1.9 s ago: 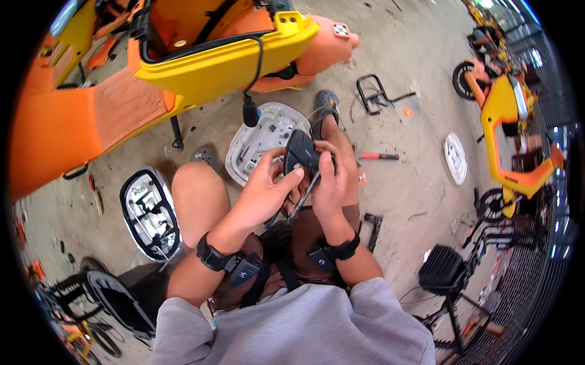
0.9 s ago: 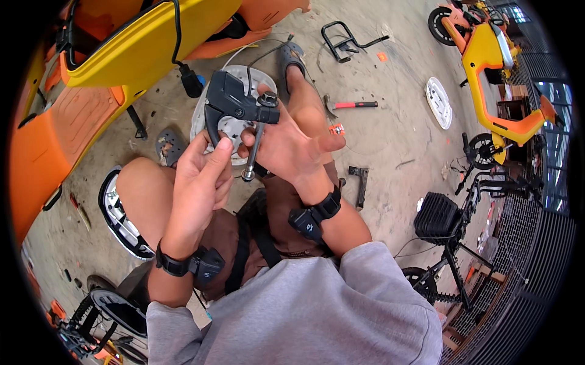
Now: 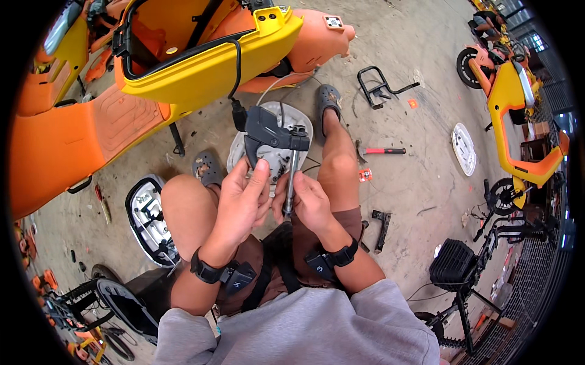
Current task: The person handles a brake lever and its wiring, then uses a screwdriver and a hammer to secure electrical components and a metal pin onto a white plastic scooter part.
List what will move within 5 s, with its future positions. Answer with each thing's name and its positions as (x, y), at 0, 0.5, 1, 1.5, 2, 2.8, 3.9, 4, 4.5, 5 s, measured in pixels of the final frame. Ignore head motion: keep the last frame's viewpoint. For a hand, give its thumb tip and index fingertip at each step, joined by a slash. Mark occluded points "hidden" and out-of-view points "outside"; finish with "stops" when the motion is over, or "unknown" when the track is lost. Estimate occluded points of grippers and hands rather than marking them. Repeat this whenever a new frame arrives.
black brake lever with cables and metal rod: (270, 130) (270, 138) (259, 136) (272, 148) (272, 149) (278, 144) (284, 140) (285, 138) (294, 145) (290, 154)
left hand: (261, 158)/(269, 172) (262, 161)/(263, 178) (257, 163)/(259, 168) (270, 177)/(265, 179) (268, 178)/(260, 183) (271, 178)/(265, 183) (273, 174)/(272, 177) (272, 175)/(271, 180) (266, 167)/(269, 188) (255, 158)/(277, 193)
right hand: (301, 173)/(275, 191) (300, 193)/(267, 205) (276, 188)/(262, 199) (263, 186)/(255, 179) (256, 202)/(249, 191) (259, 192)/(254, 186) (259, 205)/(258, 199) (260, 208)/(259, 202) (266, 193)/(262, 179) (273, 195)/(270, 192)

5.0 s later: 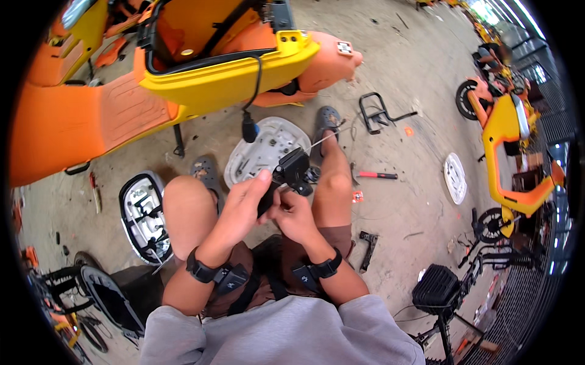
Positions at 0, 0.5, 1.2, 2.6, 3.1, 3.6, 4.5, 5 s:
black brake lever with cables and metal rod: (292, 169) (288, 178) (281, 179) (270, 195) (271, 195) (259, 188) (257, 191) (253, 183)
left hand: (262, 168)/(277, 204) (268, 171)/(271, 205) (254, 164)/(272, 195) (265, 177)/(261, 180) (262, 177)/(262, 179) (241, 167)/(251, 175) (232, 165)/(247, 159) (225, 162)/(240, 159)
right hand: (271, 205)/(268, 202) (262, 207)/(261, 205) (263, 208)/(261, 200) (258, 219)/(255, 208) (258, 213)/(255, 205) (254, 212)/(262, 212) (261, 207)/(268, 206) (267, 206)/(263, 206)

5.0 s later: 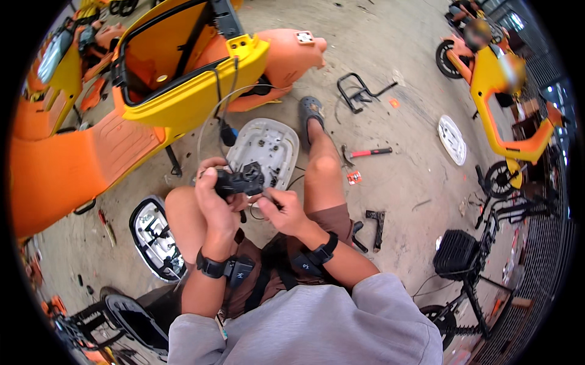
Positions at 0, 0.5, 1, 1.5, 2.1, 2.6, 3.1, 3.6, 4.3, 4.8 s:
black brake lever with cables and metal rod: (239, 182) (243, 182) (276, 188) (278, 192) (290, 185) (295, 181) (295, 170) (285, 167) (278, 162) (279, 162)
left hand: (208, 168)/(222, 163) (212, 171)/(227, 174) (271, 185)/(262, 177) (284, 191)/(266, 173) (291, 201)/(280, 172) (289, 198)/(282, 177) (280, 196)/(269, 187) (274, 191)/(265, 181) (265, 195)/(260, 160) (264, 187)/(262, 168)
right hand: (257, 200)/(255, 202) (268, 193)/(257, 192) (300, 177)/(279, 167) (297, 180)/(280, 170) (308, 168)/(288, 169) (305, 168)/(289, 169) (309, 160)/(292, 173) (303, 162)/(283, 175) (303, 157)/(279, 167) (299, 159)/(277, 176)

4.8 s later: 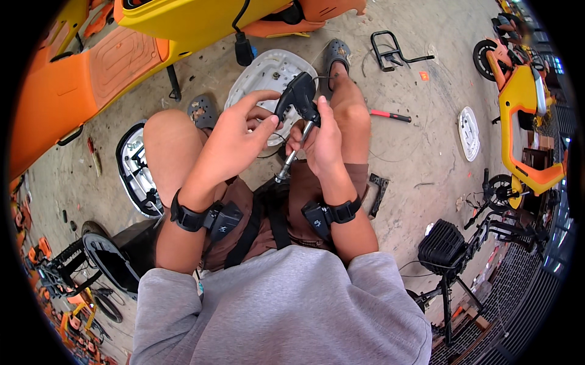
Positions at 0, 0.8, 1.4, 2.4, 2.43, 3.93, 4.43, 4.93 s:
black brake lever with cables and metal rod: (301, 95) (304, 95) (303, 95) (284, 96) (277, 91) (365, 84) (357, 18) (333, 37)
left hand: (278, 120)/(280, 97) (260, 89)/(277, 100) (271, 103)/(277, 99) (249, 70)/(259, 121) (247, 70)/(258, 119) (339, 57)/(350, 97) (360, 5)/(340, 23) (342, 43)/(320, 32)
right hand: (325, 97)/(293, 111) (330, 97)/(299, 109) (329, 97)/(298, 109) (295, 134)/(291, 135) (297, 134)/(292, 140) (349, 156)/(341, 136) (464, 208)/(465, 187) (352, 71)/(338, 61)

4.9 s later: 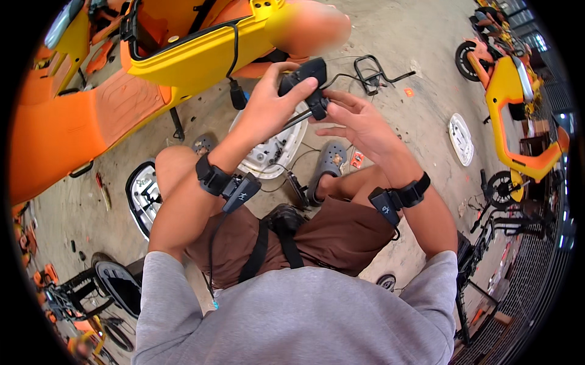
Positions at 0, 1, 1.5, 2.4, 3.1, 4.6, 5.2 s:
black brake lever with cables and metal rod: (308, 80) (422, 232) (395, 233) (393, 236) (393, 236) hidden hidden
black and red screwdriver: hidden hidden hidden hidden (350, 273) (328, 105) (322, 98)
left hand: (317, 83)/(299, 74) (280, 168)/(276, 162) (170, 149)/(183, 146) (120, 163)/(130, 160) (197, 158)/(206, 163) (321, 105)/(329, 97) (309, 95)/(315, 87)
right hand: (327, 107)/(318, 98) (428, 231)/(424, 233) (395, 237)/(400, 235) (325, 261)/(325, 265) (349, 275)/(345, 280) (332, 114)/(336, 106) (336, 99)/(330, 105)

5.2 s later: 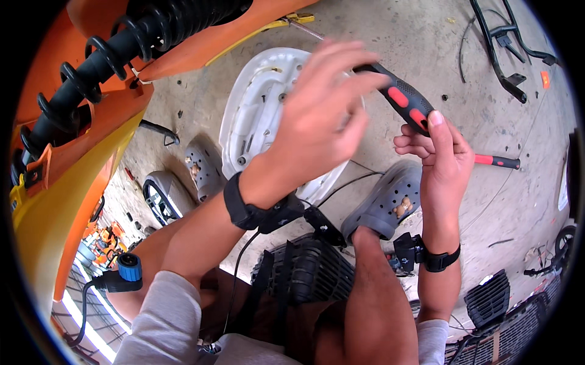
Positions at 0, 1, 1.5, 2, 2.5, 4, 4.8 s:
black and red screwdriver: (395, 91) (382, 98) (386, 91) (381, 111) (400, 94) hidden (375, 14)
left hand: (355, 92)/(371, 72) (326, 99)/(334, 63) (417, 121)/(428, 89) (410, 138)/(427, 118) (440, 120)/(436, 110) (416, 15)/(407, 5) (402, 18)/(385, 4)
right hand: (433, 114)/(414, 110) (411, 133)/(419, 103) (399, 145)/(428, 98) (387, 161)/(432, 124) (429, 141)/(449, 100) outside/(426, 19) (471, 165)/(479, 152)

